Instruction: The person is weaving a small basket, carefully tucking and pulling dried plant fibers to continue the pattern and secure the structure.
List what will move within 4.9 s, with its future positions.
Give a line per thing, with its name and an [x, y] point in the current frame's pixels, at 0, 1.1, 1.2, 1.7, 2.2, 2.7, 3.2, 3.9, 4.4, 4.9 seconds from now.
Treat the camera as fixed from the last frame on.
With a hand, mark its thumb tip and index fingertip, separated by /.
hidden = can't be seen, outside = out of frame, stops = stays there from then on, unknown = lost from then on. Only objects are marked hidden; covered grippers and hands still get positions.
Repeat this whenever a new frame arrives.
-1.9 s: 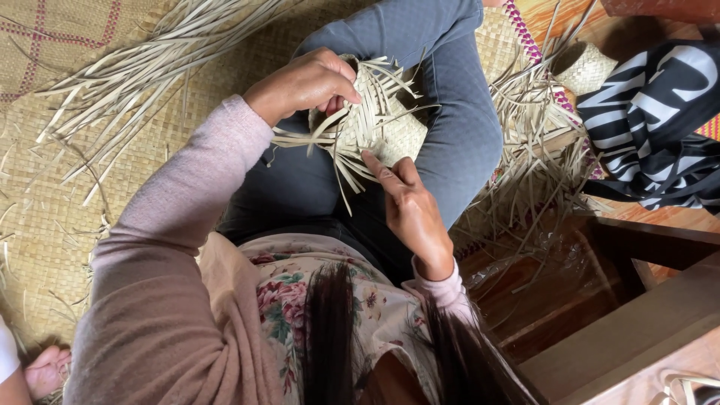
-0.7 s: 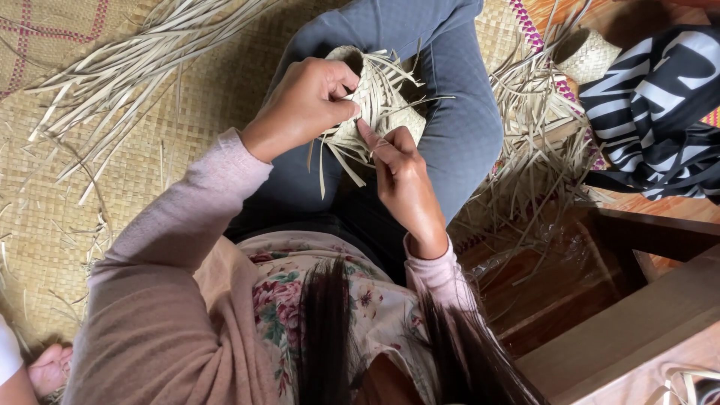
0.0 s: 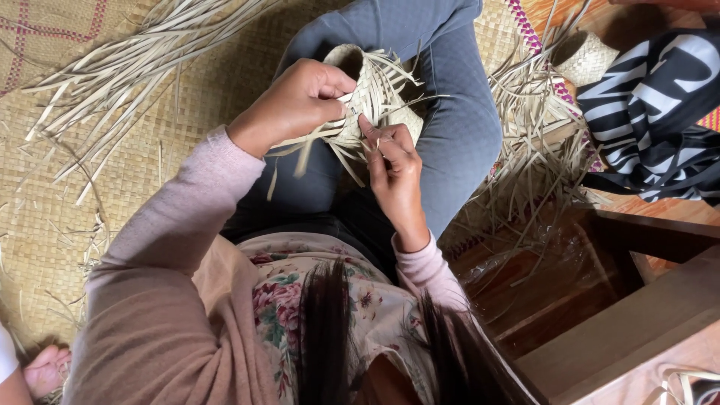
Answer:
partly woven straw basket with loose strands: [371, 99] [374, 98] [373, 98] [382, 97] [379, 99] [379, 99] [384, 100] [383, 97] [366, 83] [385, 128]
thin dark metal weaving tool: [369, 137] [379, 129] [380, 129] [381, 127] [379, 128] [380, 128] [379, 132] [378, 137] [369, 133] [361, 129]
left hand: [338, 110]/[354, 89] [342, 103]/[359, 93] [327, 87]/[361, 62] [364, 118]/[366, 118] [359, 106]/[363, 106] [365, 101]/[363, 103] [374, 103]/[347, 105] [372, 112]/[358, 107] [326, 53]/[301, 62] [369, 92]/[355, 98]
right hand: [367, 148]/[362, 146] [372, 136]/[377, 131] [380, 134]/[384, 127] [380, 129]/[384, 129] [378, 136]/[379, 129] [380, 135]/[381, 128] [374, 139]/[374, 130] [377, 145]/[375, 124] [371, 177]/[348, 135] [484, 194]/[506, 175]

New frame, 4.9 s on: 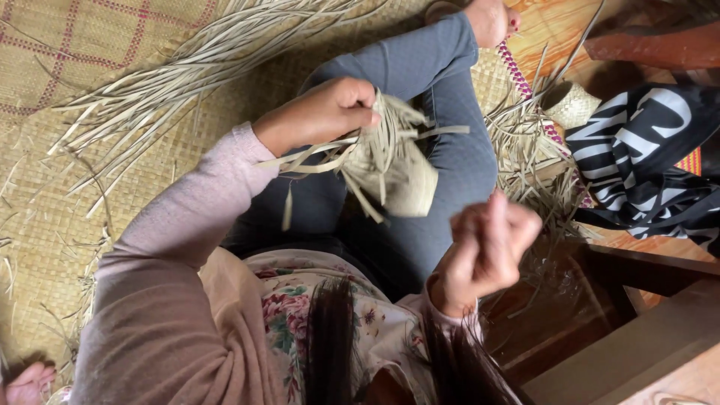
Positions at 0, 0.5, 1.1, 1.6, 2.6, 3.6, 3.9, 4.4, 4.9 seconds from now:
partly woven straw basket with loose strands: [388, 152] [371, 132] [374, 131] [372, 129] [373, 130] [365, 139] stops
left hand: [375, 120]/[363, 125] [342, 134]/[363, 111] [357, 130]/[376, 122] [353, 147]/[365, 126] [361, 150]/[361, 138] [345, 138]/[360, 103] [347, 142]/[359, 97] [341, 139]/[345, 105] [332, 136]/[354, 96]
right hand: [477, 213]/[496, 194] [366, 176]/[355, 147] [388, 157]/[390, 155] [375, 159]/[381, 161] [384, 151]/[394, 159] [370, 180]/[355, 152] [368, 181]/[354, 157] [357, 168]/[356, 153] [362, 172]/[354, 155]

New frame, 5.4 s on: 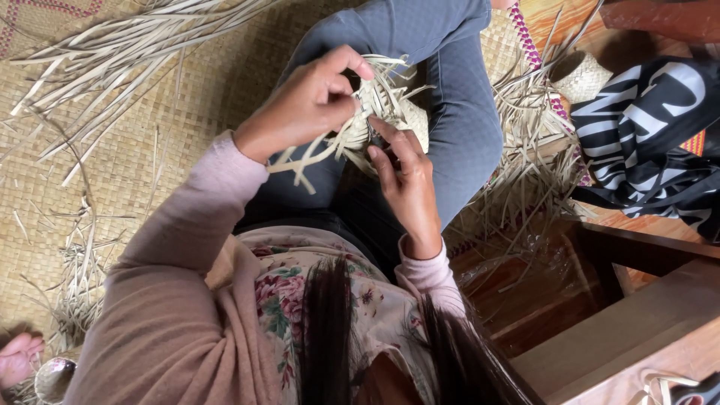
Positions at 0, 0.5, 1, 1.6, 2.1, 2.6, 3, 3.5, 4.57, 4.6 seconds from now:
thin dark metal weaving tool: [375, 139] [375, 137] [374, 145] [376, 143] [376, 146] [377, 148] [375, 146] [373, 142] [375, 156] [375, 156]
left hand: [349, 106]/[369, 80] [339, 99]/[360, 68] [356, 149]/[358, 150] [352, 105]/[350, 103] [367, 87]/[371, 100] [358, 109]/[348, 64] [355, 103]/[351, 109] [371, 103]/[356, 99] [382, 117]/[367, 132] [383, 118]/[366, 136]
right hand: [368, 151]/[371, 119] [372, 144]/[368, 122] [370, 147]/[367, 132] [373, 152]/[371, 129] [373, 152]/[371, 130] [376, 158]/[371, 132] [375, 158]/[371, 129] [373, 159]/[372, 133] [367, 165]/[374, 139] [368, 165]/[375, 139]

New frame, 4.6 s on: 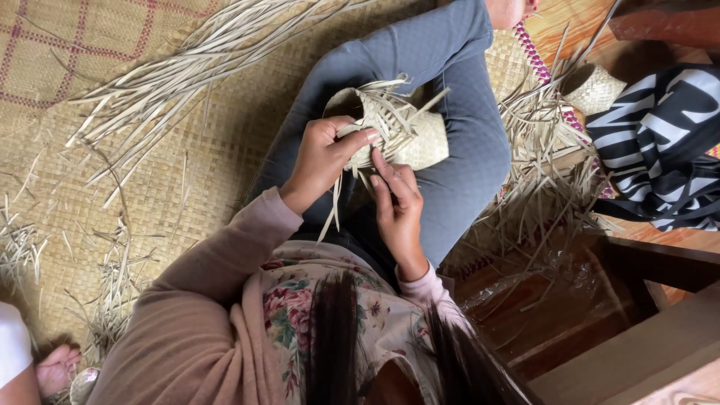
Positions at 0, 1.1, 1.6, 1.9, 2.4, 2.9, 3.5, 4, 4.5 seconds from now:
partly woven straw basket with loose strands: [390, 128] [396, 138] [398, 141] [396, 140] [395, 132] stops
thin dark metal weaving tool: [377, 169] [380, 157] [376, 186] [373, 189] [377, 169] [383, 145] [379, 146] [370, 142] [371, 142]
left hand: [381, 133]/[366, 150] [379, 113]/[375, 103] [378, 110]/[373, 91] [378, 107]/[372, 85] [372, 110]/[378, 97] [368, 121]/[387, 92] [367, 121]/[382, 96] [364, 120]/[369, 84] [356, 122]/[368, 83]
right hand: [371, 178]/[375, 153] [377, 165]/[375, 142] [369, 191]/[367, 165] [376, 216]/[366, 189] [406, 213]/[400, 186] [388, 175]/[380, 147] [386, 178]/[378, 150] [375, 172]/[373, 142] [373, 173]/[370, 141]

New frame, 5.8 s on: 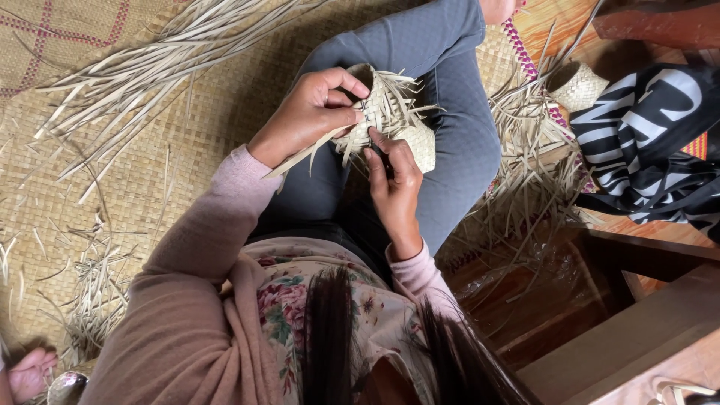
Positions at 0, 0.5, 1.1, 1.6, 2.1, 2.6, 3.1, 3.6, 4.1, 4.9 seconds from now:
thin dark metal weaving tool: [376, 151] [376, 153] [381, 155] [375, 170] [375, 170] [375, 170] [375, 170] [375, 170] [375, 170] [361, 165]
left hand: [357, 118]/[365, 99] [354, 113]/[363, 111] [343, 105]/[350, 102] [357, 121]/[366, 108] [356, 100]/[368, 97] [366, 118]/[367, 109] [361, 122]/[364, 106] [350, 141]/[356, 116] [352, 140]/[360, 115] [351, 140]/[357, 143]
right hand: [365, 152]/[370, 136] [367, 155]/[370, 139] [370, 158]/[373, 141] [411, 142]/[416, 120] [433, 162]/[433, 163] [426, 96]/[416, 98] [394, 110]/[396, 94] [388, 127]/[388, 117] [419, 103]/[418, 89] [353, 167]/[372, 160]

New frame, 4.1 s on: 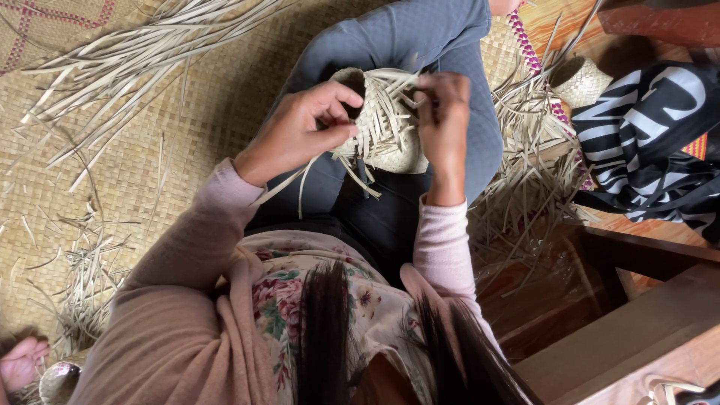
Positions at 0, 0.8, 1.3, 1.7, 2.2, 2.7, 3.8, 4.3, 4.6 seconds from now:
partly woven straw basket with loose strands: [378, 121] [372, 113] [372, 107] [371, 116] [371, 115] [374, 116] [371, 122] stops
thin dark metal weaving tool: [361, 171] [360, 161] [376, 158] [374, 149] [372, 147] [373, 148] [376, 157] [368, 153] [364, 162]
left hand: [351, 134]/[358, 109] [350, 134]/[355, 137] [359, 149]/[363, 146] [344, 109]/[340, 115] [356, 114]/[357, 118] [355, 115]/[360, 120] [370, 108]/[348, 111] [362, 98]/[342, 109] [358, 89]/[344, 103]
right hand: [419, 96]/[418, 82] [351, 162]/[371, 154] [364, 155]/[377, 151] [372, 159]/[378, 148] [371, 157]/[376, 148] [370, 156]/[377, 148] [370, 171]/[369, 140] [376, 180]/[362, 142] [385, 191]/[364, 155]

